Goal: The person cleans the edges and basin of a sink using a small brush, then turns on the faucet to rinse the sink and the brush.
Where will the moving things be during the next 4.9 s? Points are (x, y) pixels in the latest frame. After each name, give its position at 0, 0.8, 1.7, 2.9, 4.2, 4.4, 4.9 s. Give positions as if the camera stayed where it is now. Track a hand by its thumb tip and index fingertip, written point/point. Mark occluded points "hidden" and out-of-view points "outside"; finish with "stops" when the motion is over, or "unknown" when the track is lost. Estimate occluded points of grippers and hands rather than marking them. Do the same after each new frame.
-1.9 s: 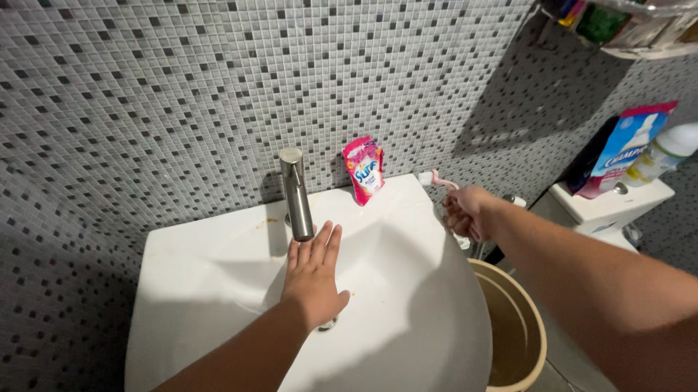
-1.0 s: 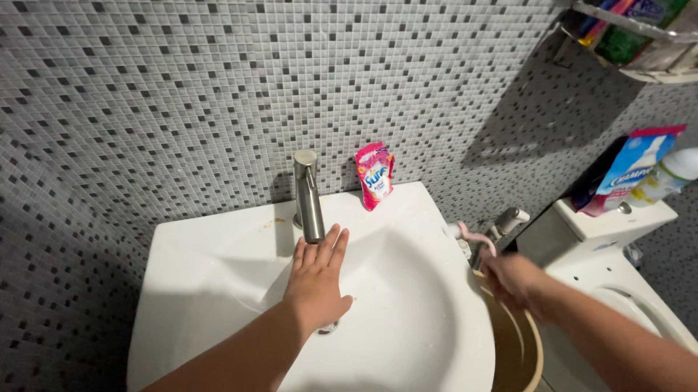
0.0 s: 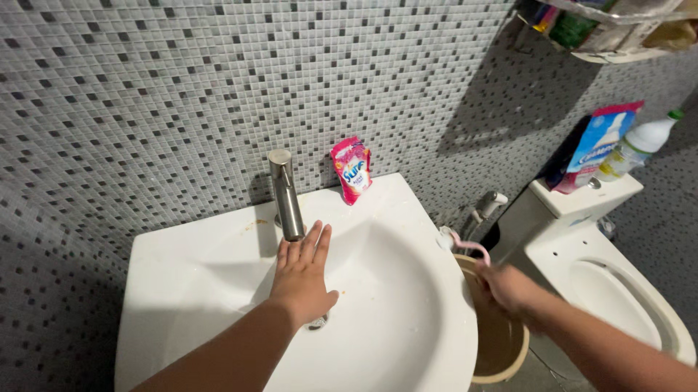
small pink brush: (481, 249) (506, 299) (511, 299) (529, 348) outside outside outside
left hand: (336, 295)/(325, 226) (333, 297)/(326, 226) (352, 288)/(330, 229) outside/(364, 350) outside outside outside
right hand: (479, 266)/(482, 292) (501, 313)/(505, 344) (506, 316)/(494, 334) (521, 367)/(501, 384) outside outside outside

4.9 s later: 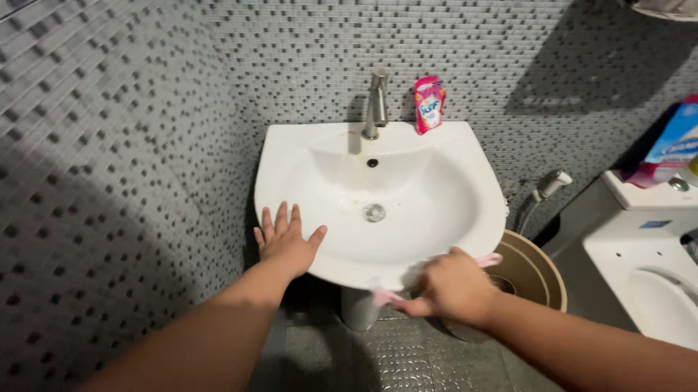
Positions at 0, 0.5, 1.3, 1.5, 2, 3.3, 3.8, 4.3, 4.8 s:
small pink brush: (406, 299) (336, 275) (293, 259) (253, 217) (239, 174) (232, 187) (237, 161) (245, 159) (243, 143)
left hand: (324, 229)/(292, 206) (297, 222)/(271, 202) (252, 257)/(227, 241) (258, 254)/(232, 244) (286, 245)/(255, 232) (274, 248)/(241, 235) stops
right hand: (400, 313)/(437, 302) (334, 290)/(373, 277) (291, 268)/(328, 266) (253, 224)/(277, 223) (227, 177)/(263, 175) (226, 182)/(241, 185) (233, 159)/(244, 164) (239, 158)/(248, 158) (238, 141)/(246, 152)

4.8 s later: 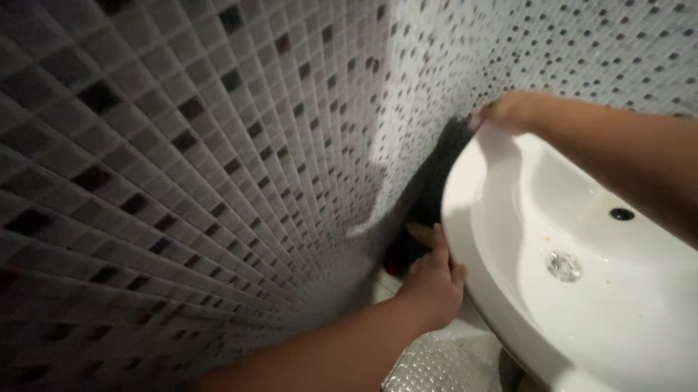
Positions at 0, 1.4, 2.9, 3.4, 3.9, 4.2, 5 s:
small pink brush: (478, 120) (480, 207) (554, 325) (607, 371) outside outside outside
left hand: (463, 270)/(431, 228) (469, 273)/(422, 230) (469, 242)/(473, 211) (484, 250)/(477, 204) (531, 272)/(511, 213) (534, 266)/(513, 210) (523, 265)/(501, 211)
right hand: (476, 116)/(472, 131) (498, 211)/(503, 248) (585, 328)/(568, 376) (634, 376)/outside outside outside outside

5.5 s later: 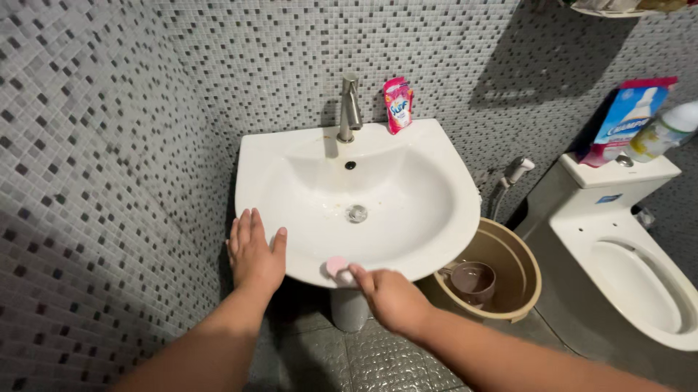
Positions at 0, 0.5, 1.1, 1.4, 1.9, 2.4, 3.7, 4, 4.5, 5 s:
small pink brush: (346, 268) (362, 273) (434, 264) (421, 254) (438, 248) (449, 241) (476, 190) (479, 199) (478, 186) (477, 178)
left hand: (284, 231)/(252, 210) (298, 234)/(263, 210) (297, 240)/(265, 216) (299, 240)/(265, 215) (299, 242)/(265, 216) (300, 239)/(266, 213) (301, 235)/(268, 210) (301, 233)/(268, 209) (303, 231)/(266, 205) (292, 219)/(252, 190)
right hand: (359, 269)/(374, 308) (376, 270)/(393, 310) (449, 257)/(457, 299) (431, 257)/(443, 293) (449, 249)/(458, 283) (463, 247)/(467, 278) (484, 187)/(496, 222) (491, 197)/(497, 229) (488, 181)/(499, 213) (484, 174)/(497, 205)

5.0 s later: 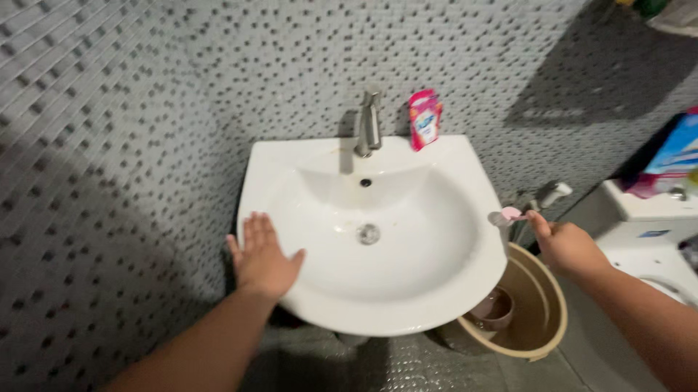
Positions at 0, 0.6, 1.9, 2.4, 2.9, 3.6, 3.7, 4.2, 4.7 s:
small pink brush: (520, 216) (508, 200) (463, 170) (453, 163) (381, 218) (380, 209) (377, 211) (362, 208) (370, 215)
left hand: (302, 251)/(260, 214) (291, 238)/(252, 202) (292, 237)/(254, 199) (292, 236)/(255, 198) (292, 235)/(253, 198) (297, 228)/(261, 190) (300, 229)/(265, 190) (288, 231)/(252, 193) (283, 234)/(250, 196)
right hand: (530, 214)/(541, 249) (518, 197)/(528, 230) (470, 165)/(491, 189) (459, 162)/(470, 189) (391, 215)/(390, 226) (383, 210)/(389, 217) (381, 210)/(384, 217) (358, 207)/(367, 217) (369, 214)/(378, 219)

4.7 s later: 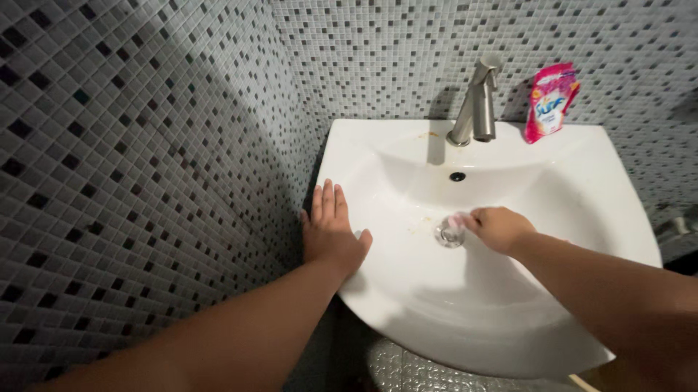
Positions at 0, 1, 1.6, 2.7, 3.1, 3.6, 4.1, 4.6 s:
small pink brush: (461, 220) (466, 230) (470, 221) (435, 240) (391, 225) (423, 209) (410, 228) (408, 239)
right hand: (461, 219)/(470, 225) (468, 229)/(480, 235) (475, 220)/(480, 221) (437, 239)/(434, 242) (400, 223)/(402, 227) (415, 208)/(425, 223) (415, 227)/(421, 239) (412, 237)/(413, 245)

